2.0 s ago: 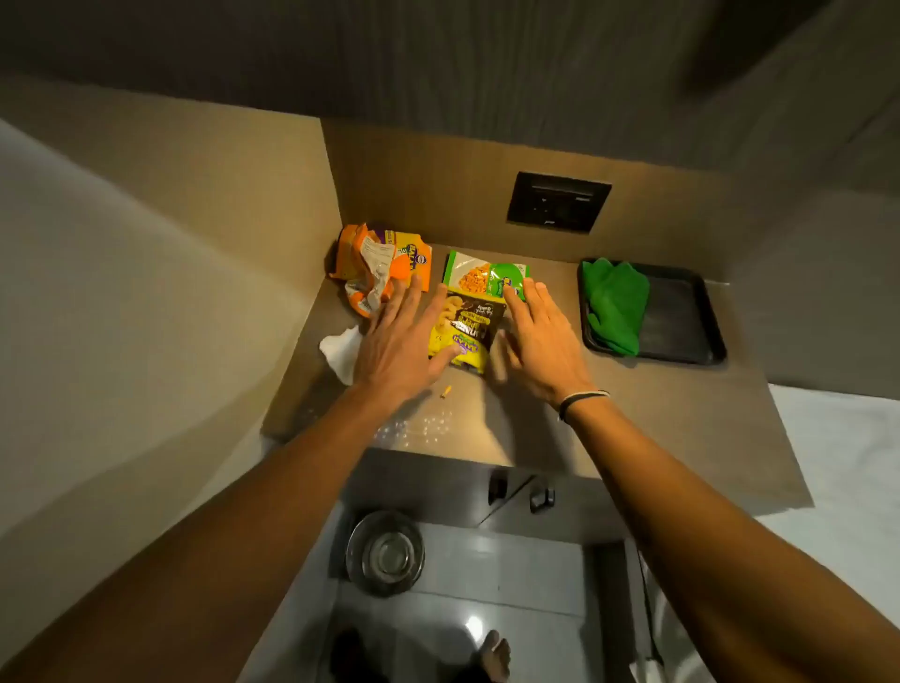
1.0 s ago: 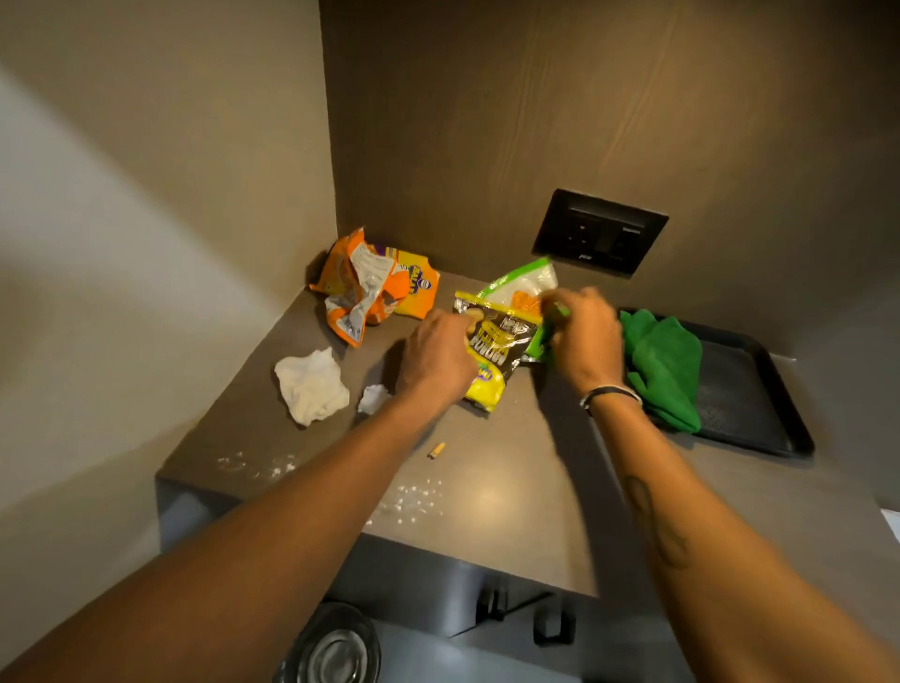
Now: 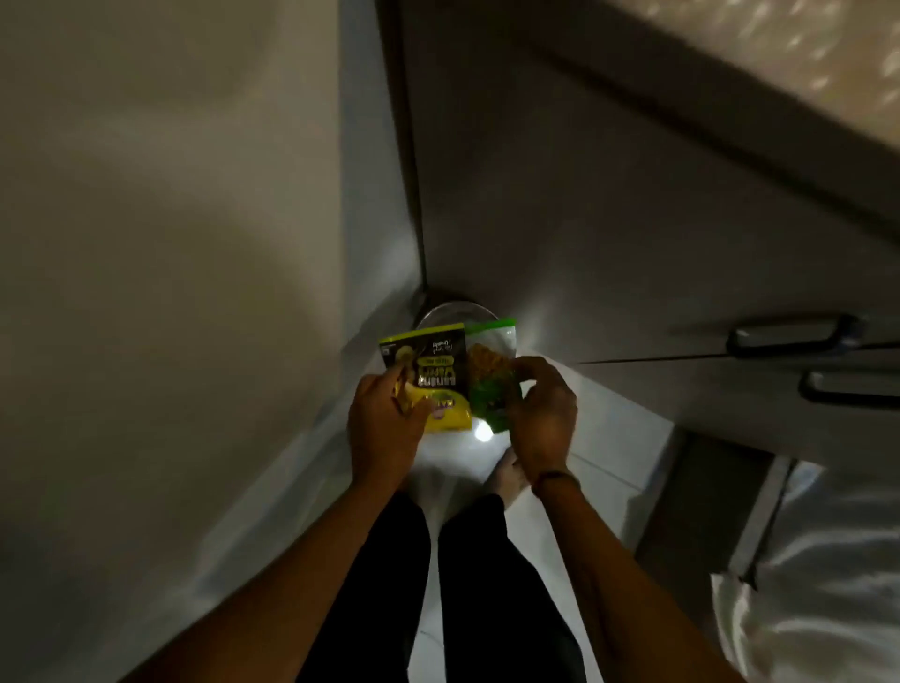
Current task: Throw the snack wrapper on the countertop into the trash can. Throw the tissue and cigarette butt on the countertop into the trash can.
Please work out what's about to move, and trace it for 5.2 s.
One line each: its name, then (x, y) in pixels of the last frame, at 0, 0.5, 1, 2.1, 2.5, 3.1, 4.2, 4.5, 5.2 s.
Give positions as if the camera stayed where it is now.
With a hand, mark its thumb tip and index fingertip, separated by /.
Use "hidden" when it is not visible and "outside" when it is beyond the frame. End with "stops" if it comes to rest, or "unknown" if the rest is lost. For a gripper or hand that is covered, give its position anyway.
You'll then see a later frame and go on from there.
yellow and black banana wafers packet: (430, 375) (456, 356) (464, 374) stops
crumpled orange and silver wrapper: hidden hidden hidden outside hidden (354, 237) (453, 351) stops
orange, yellow and purple snack packet: hidden hidden hidden outside outside (580, 220) (479, 351) (486, 351) (486, 351)
left hand: (432, 403)/(406, 360) (459, 364)/(440, 354) (488, 377)/(452, 302) outside unknown
right hand: (511, 379)/(511, 369) (485, 345)/(488, 352) (507, 349)/(540, 295) outside outside (607, 409)/(575, 358) (480, 374)/(479, 347) (478, 388)/(498, 336) unknown

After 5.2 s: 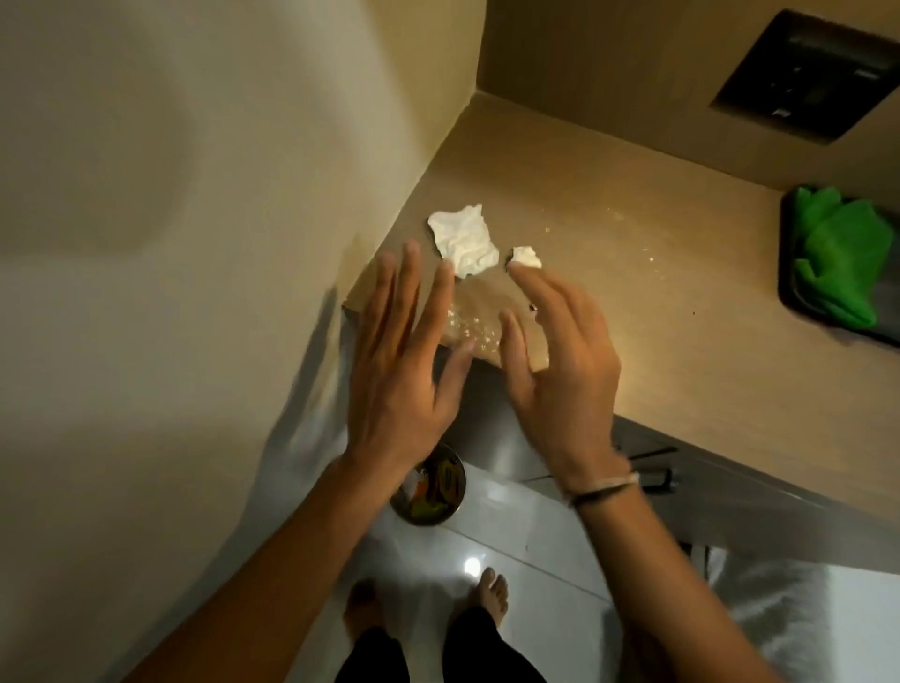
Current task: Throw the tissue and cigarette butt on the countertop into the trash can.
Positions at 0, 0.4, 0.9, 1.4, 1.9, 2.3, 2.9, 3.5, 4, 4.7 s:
flat white tissue: (463, 239) (459, 225) (387, 459) (412, 479) hidden hidden hidden (413, 506) stops
small balled white tissue: (525, 258) (487, 355) (455, 439) (434, 491) hidden hidden hidden hidden hidden hidden
white cigarette butt: (545, 303) (545, 303) (545, 303) (545, 303) (545, 303) (545, 303) (498, 330) hidden hidden hidden
orange cigarette butt: (583, 314) (583, 314) (583, 314) (583, 314) (583, 314) (583, 314) (550, 348) hidden hidden hidden
left hand: (471, 334)/(438, 264) (476, 241)/(474, 232) (377, 483)/(378, 465) (413, 490)/(412, 466) (452, 462)/(452, 418) (540, 304)/(535, 246) (479, 343)/(480, 334) (412, 489)/(411, 487) (409, 517)/(403, 493) (449, 494)/(421, 431)
right hand: (518, 312)/(520, 269) (506, 252)/(506, 259) (423, 514)/(414, 496) (440, 482)/(439, 473) (498, 440)/(501, 401) (599, 335)/(594, 289) (545, 366)/(544, 353) (436, 488)/(440, 484) (449, 513)/(450, 485) (477, 497)/(504, 442)

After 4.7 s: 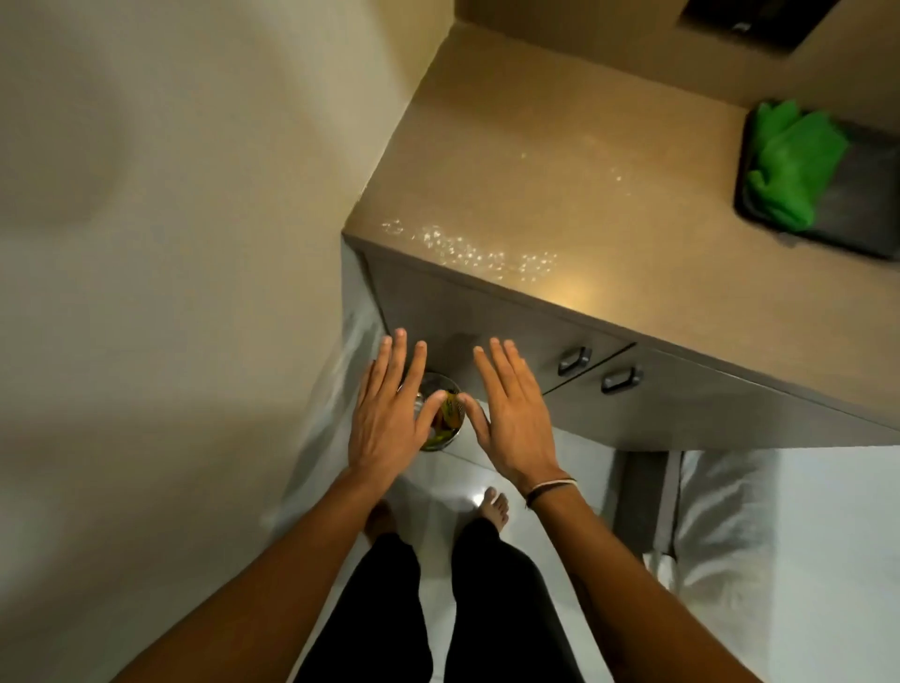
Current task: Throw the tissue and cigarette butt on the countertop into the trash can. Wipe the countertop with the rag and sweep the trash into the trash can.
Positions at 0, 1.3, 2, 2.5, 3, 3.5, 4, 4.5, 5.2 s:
green rag: (795, 161) (801, 120) (812, 127) (473, 328) (432, 402) (458, 405) (464, 400) (482, 344) (653, 240)
round metal trash can: (437, 411) (437, 411) (437, 411) (437, 411) (437, 411) (436, 407) (423, 426) (435, 386) (421, 383)
left hand: (442, 388)/(416, 340) (672, 220)/(655, 156) (663, 213)/(642, 150) (456, 349)/(425, 299) (409, 431)/(385, 401) (404, 423)/(390, 402) (387, 431)/(372, 414) (398, 380)/(384, 365) (374, 374)/(366, 355)
right hand: (466, 389)/(487, 345) (770, 140)/(807, 101) (792, 161)/(799, 104) (505, 357)/(487, 314) (454, 432)/(439, 395) (462, 419)/(463, 394) (475, 411)/(474, 382) (511, 368)/(488, 317) (600, 257)/(652, 225)

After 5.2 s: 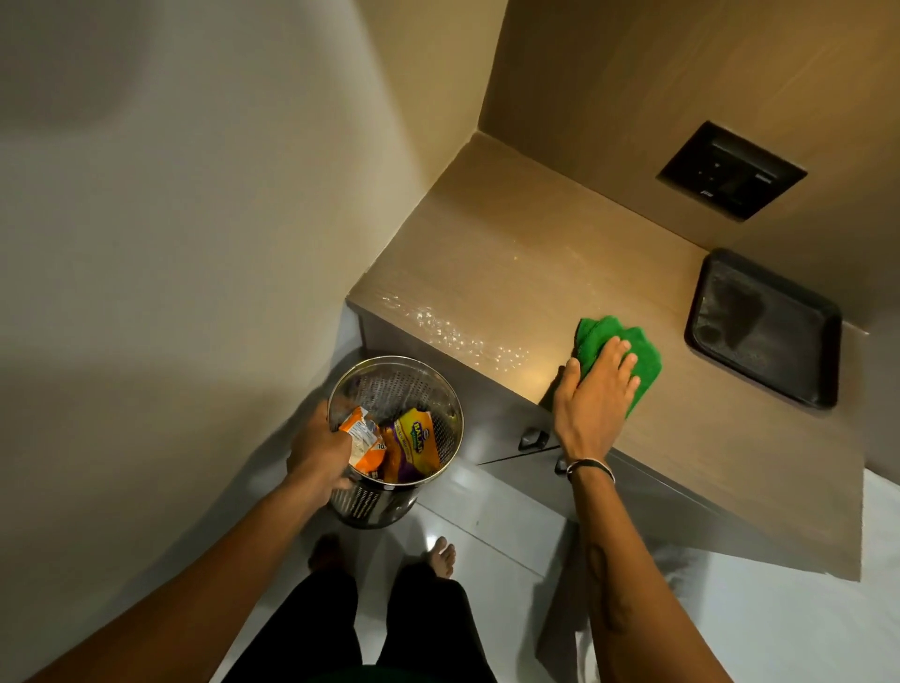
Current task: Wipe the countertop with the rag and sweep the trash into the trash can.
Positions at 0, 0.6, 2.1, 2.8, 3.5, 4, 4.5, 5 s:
green rag: (616, 355) (426, 280) (624, 309) (418, 244) (354, 400) (516, 328) (560, 333) (385, 284)
round metal trash can: (394, 434) (382, 425) (386, 423) (380, 419) (383, 419) (389, 419) (383, 421) (373, 415)
left hand: (352, 426)/(348, 406) (324, 416)/(337, 386) (346, 404)/(343, 390) (321, 409)/(333, 388) (324, 418)/(328, 402) (347, 405)/(346, 398) (334, 412)/(342, 392) (322, 409)/(333, 397)
right hand: (570, 361)/(617, 341) (383, 310)/(417, 266) (590, 322)/(643, 311) (402, 285)/(406, 244) (387, 430)/(352, 387) (544, 340)/(558, 301) (520, 354)/(564, 330) (381, 339)/(373, 285)

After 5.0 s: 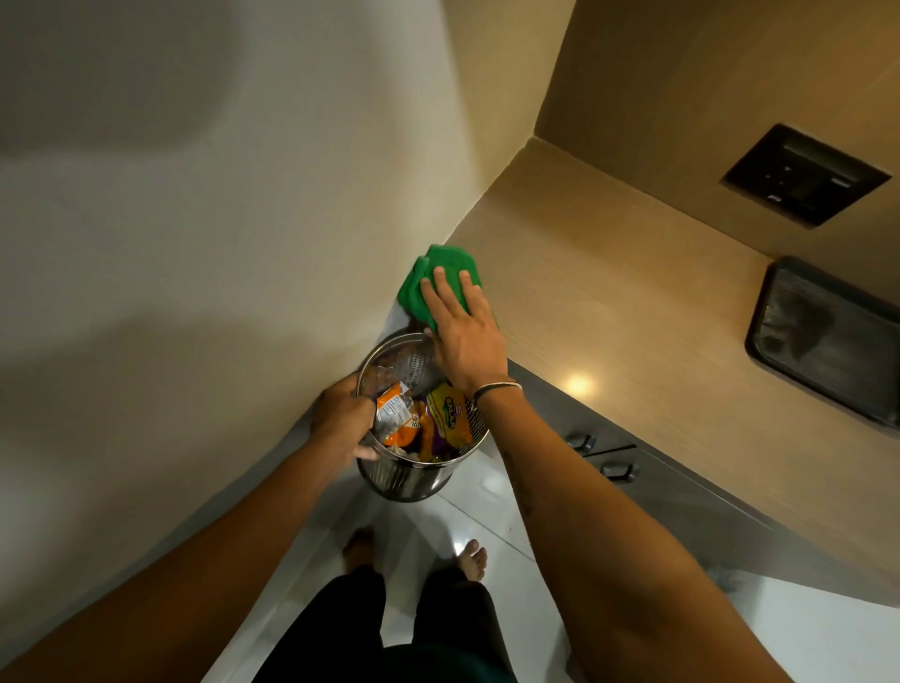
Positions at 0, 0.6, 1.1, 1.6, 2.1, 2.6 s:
green rag: (439, 282) (410, 462) (442, 479) (441, 463) (490, 437) (811, 306)
round metal trash can: (420, 408) (417, 456) (420, 478) (425, 461) (453, 468) (453, 468)
left hand: (374, 399)/(385, 388) (373, 453)/(375, 430) (398, 483)/(394, 468) (407, 468)/(400, 452) (453, 448)/(444, 398) (633, 333)/(626, 268)
right hand: (433, 335)/(428, 283) (432, 491)/(418, 446) (453, 504)/(450, 473) (451, 480)/(448, 457) (497, 458)/(508, 426) (812, 325)/(846, 299)

